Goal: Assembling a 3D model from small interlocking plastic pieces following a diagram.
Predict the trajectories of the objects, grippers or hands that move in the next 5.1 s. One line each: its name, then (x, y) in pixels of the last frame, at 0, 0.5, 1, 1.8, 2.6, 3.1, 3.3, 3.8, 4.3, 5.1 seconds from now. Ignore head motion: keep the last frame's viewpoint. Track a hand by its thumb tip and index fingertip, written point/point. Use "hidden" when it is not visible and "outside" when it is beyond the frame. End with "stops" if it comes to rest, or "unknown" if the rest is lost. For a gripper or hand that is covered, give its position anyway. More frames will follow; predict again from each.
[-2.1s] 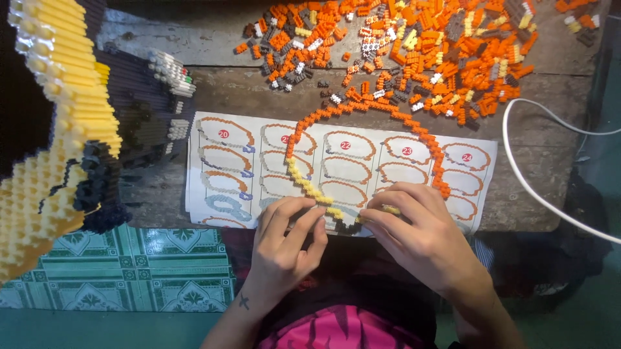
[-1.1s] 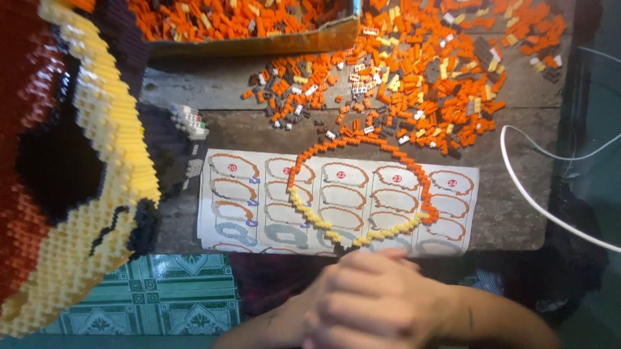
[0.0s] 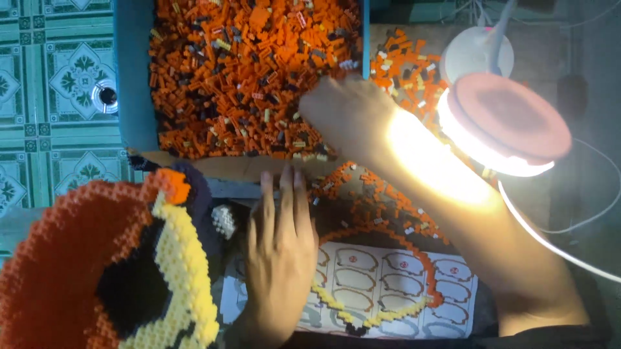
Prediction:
orange and yellow brick ring: (374, 279) (374, 279) (374, 279) (374, 279) (374, 279) (374, 279) (367, 274) (366, 270) (366, 268) (369, 265)
small yellow brick: hidden hidden hidden hidden (292, 162) hidden hidden hidden (328, 301) (327, 298)
left hand: (305, 216)/(297, 172) (309, 221)/(299, 182) (306, 220)/(297, 182) (300, 216)/(299, 180) (298, 214)/(294, 168) (329, 279)/(332, 274) (326, 312)/(332, 306) stops
right hand: (348, 121)/(337, 125) (292, 119)/(291, 121) (338, 138)/(337, 139) (331, 130)/(335, 139) (314, 167)/(321, 169) (367, 307)/(369, 301) (362, 317)/(364, 310) (359, 312)/(361, 305) (345, 319)/(338, 308) (343, 312)/(335, 310)

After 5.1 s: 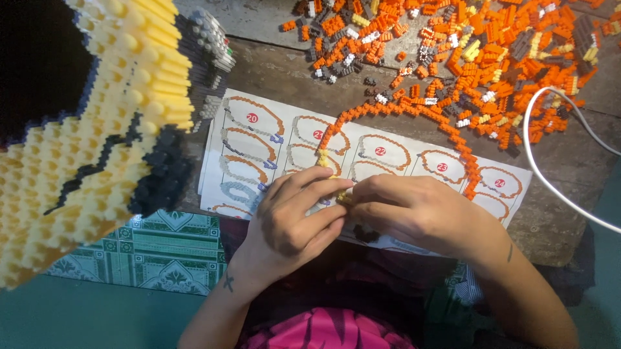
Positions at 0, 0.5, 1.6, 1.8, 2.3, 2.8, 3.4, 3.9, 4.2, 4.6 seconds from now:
left hand: (342, 211)/(342, 208) (340, 211)/(340, 209) (339, 209)/(336, 211) (338, 210)/(337, 210) (333, 209)/(334, 212) (341, 207)/(337, 205) (338, 206)/(334, 203) (332, 189)/(348, 182) (331, 196)/(343, 194) (363, 217)/(374, 214)
right hand: (362, 215)/(352, 211) (360, 220)/(347, 212) (359, 218)/(349, 212) (359, 220)/(348, 214) (358, 224)/(351, 217) (355, 219)/(366, 220) (355, 226)/(363, 227) (377, 227)/(376, 214) (393, 235)/(385, 222) (402, 234)/(402, 223)

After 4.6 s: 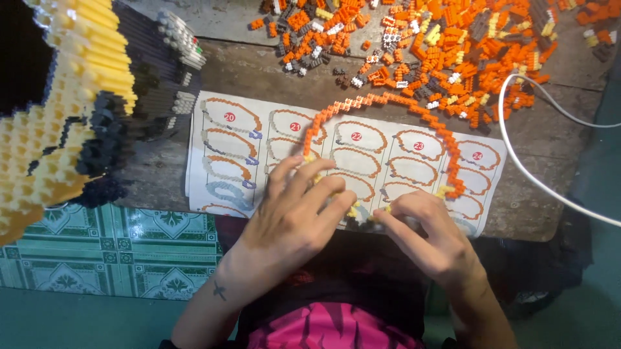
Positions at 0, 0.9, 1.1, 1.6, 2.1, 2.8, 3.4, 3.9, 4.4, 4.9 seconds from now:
orange and yellow brick ring: (382, 159) (360, 155) (364, 154) (366, 155) (367, 154) stops
left hand: (340, 200)/(350, 198) (377, 221)/(377, 201) (386, 222)/(387, 199) (384, 220)/(388, 201) (383, 218)/(388, 202) (384, 211)/(384, 210) (386, 213)/(385, 205) (385, 211)/(384, 204) (384, 211)/(383, 204) (378, 206)/(381, 211)
right hand: (383, 218)/(381, 206) (396, 218)/(405, 214) (397, 220)/(403, 217) (392, 215)/(400, 214) stops

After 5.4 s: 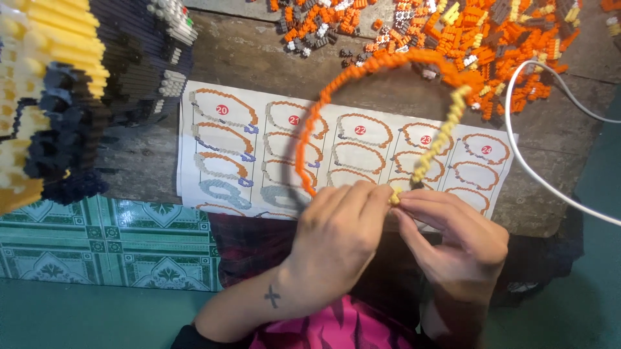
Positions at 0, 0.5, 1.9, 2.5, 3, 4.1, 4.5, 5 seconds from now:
orange and yellow brick ring: (378, 131) (378, 116) (383, 140) (382, 141) (382, 142) (377, 144) (378, 140) (365, 164)
left hand: (384, 201)/(387, 195) (368, 185)/(371, 177) (339, 194)/(340, 189) (342, 198)/(340, 188) (343, 199)/(341, 189) (279, 161)/(270, 117) (276, 150)/(266, 110) (311, 161)/(297, 118)
right hand: (394, 207)/(401, 204) (392, 192)/(389, 188) (354, 211)/(356, 208) (353, 209)/(353, 207) (353, 213)/(354, 206) (449, 180)/(471, 156) (453, 182)/(478, 151) (413, 201)/(453, 158)

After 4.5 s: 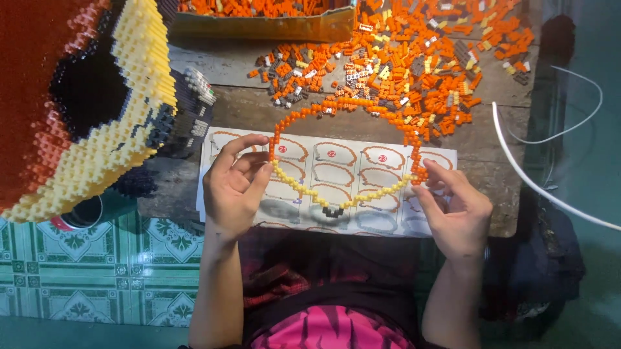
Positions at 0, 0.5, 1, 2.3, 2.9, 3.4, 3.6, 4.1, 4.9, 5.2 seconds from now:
orange and yellow brick ring: (345, 157) (335, 174) (335, 172) (332, 175) (333, 171) (326, 181) (321, 189) (399, 193) (506, 162) (497, 157)
large hollow brick character model: (95, 107) (95, 107) (95, 107) (95, 107) (101, 112) (101, 112) (99, 110) (119, 163) (272, 147) (271, 159)
left hand: (270, 168)/(261, 140) (294, 173)/(283, 144) (325, 189)/(297, 135) (89, 185)/(151, 194) (158, 151)/(196, 140) (181, 153)/(206, 135) (200, 134)/(186, 121) (217, 143)/(196, 127) (247, 164)/(199, 111) (227, 197)/(164, 116)
right hand: (414, 189)/(426, 162) (379, 202)/(399, 164) (349, 214)/(375, 156) (373, 203)/(363, 189) (274, 196)/(268, 181) (270, 213)/(266, 204) (271, 228)/(265, 218) (386, 257)/(388, 249) (464, 239)/(479, 240) (456, 265)/(480, 262)

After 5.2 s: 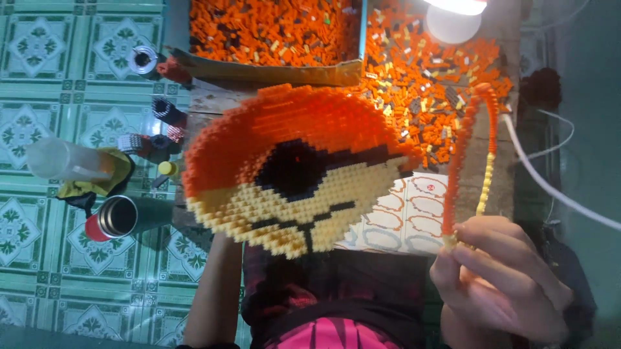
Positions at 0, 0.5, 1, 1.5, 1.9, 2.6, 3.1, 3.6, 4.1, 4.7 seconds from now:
orange and yellow brick ring: (472, 167) (370, 164) (295, 163) (304, 167) (305, 163) (304, 169) stops
left hand: (255, 203)/(214, 136) (166, 213)/(126, 164) (185, 222)/(182, 199) (229, 240)/(201, 208) (219, 231)/(195, 208) (196, 216)/(192, 198) (202, 219)/(191, 199) (200, 218)/(193, 200) stops
right hand: (444, 252)/(463, 248) (386, 258)/(392, 243) (225, 282)/(221, 254) (405, 160)/(397, 128) (401, 172)/(414, 131) (411, 164)/(418, 142) (411, 163)/(413, 141) (414, 163)/(415, 144) (418, 159)/(415, 141) (427, 157)/(420, 139)

